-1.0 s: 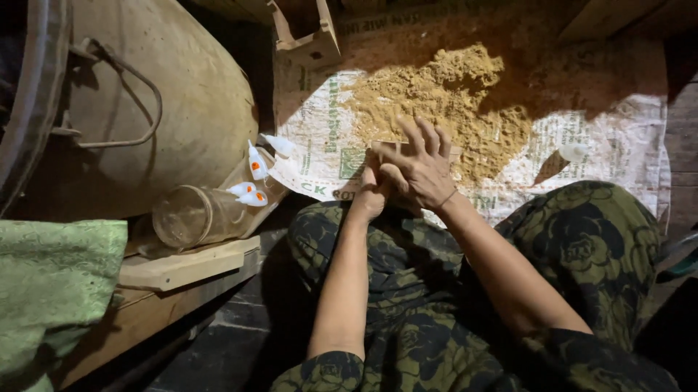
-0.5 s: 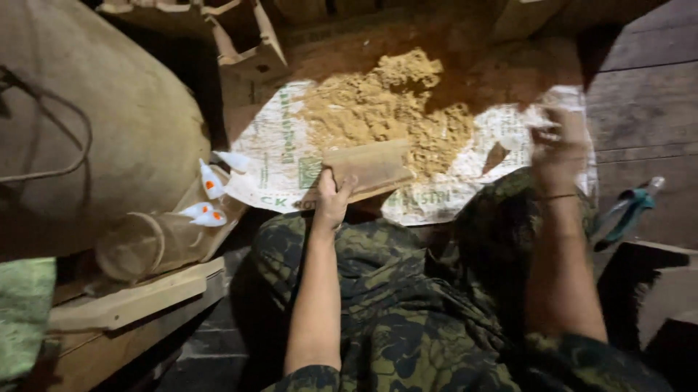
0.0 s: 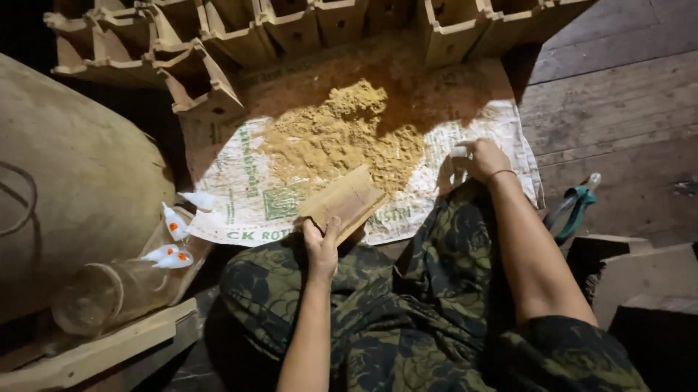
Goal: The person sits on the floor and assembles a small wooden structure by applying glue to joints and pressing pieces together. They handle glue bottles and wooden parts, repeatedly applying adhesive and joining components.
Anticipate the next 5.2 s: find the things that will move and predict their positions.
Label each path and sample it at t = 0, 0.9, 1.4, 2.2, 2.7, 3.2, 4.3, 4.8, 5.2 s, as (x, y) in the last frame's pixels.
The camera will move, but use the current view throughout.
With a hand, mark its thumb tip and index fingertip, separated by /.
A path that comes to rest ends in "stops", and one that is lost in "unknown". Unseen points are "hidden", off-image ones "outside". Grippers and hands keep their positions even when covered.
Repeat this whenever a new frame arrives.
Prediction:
small wooden box structure: (342, 204) (343, 201) (345, 202) (346, 200) (346, 202) (348, 201) (340, 204) (335, 205) (328, 208)
small white glue bottle: (459, 160) (371, 227) (374, 232) (366, 231) (354, 222) (317, 217) (299, 226) (298, 225) (303, 223)
left hand: (337, 214)/(323, 215) (341, 213)/(325, 205) (338, 214)/(326, 207) (353, 230)/(326, 213) (325, 214)/(323, 209) (328, 217)/(326, 227) (313, 221)/(331, 228) (300, 224)/(325, 230) (294, 221)/(321, 206)
right hand: (457, 162)/(457, 144) (377, 242)/(384, 229) (384, 244)/(382, 228) (375, 242)/(377, 229) (367, 228)/(366, 212) (338, 220)/(332, 209) (318, 225)/(314, 216) (317, 225)/(314, 216) (322, 222)/(320, 214)

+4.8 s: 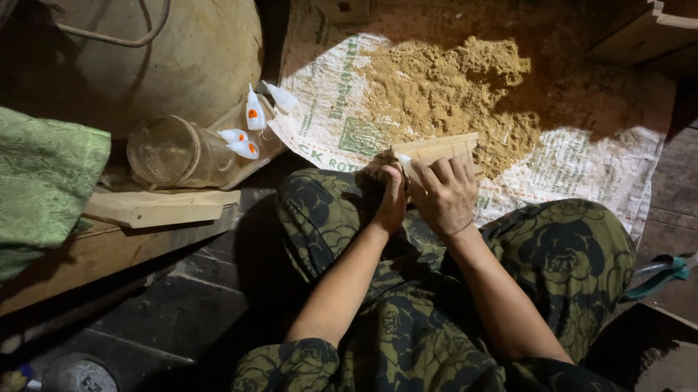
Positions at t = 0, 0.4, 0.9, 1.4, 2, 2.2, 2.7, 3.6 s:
small white glue bottle: (410, 167) (414, 166) (423, 166) (432, 163) (445, 162) (448, 161) (456, 161) (467, 159)
left hand: (390, 164)/(408, 181) (396, 160)/(421, 155) (400, 164)/(406, 150) (395, 165)/(409, 167) (387, 167)/(391, 152) (388, 163)/(393, 147) (387, 168)/(397, 155) (382, 165)/(396, 162)
right hand: (409, 174)/(414, 163) (415, 173)/(420, 164) (429, 172)/(430, 164) (441, 170)/(440, 162) (454, 170)/(452, 160) (456, 169)/(455, 160) (461, 168)/(463, 160) (467, 165)/(475, 157)

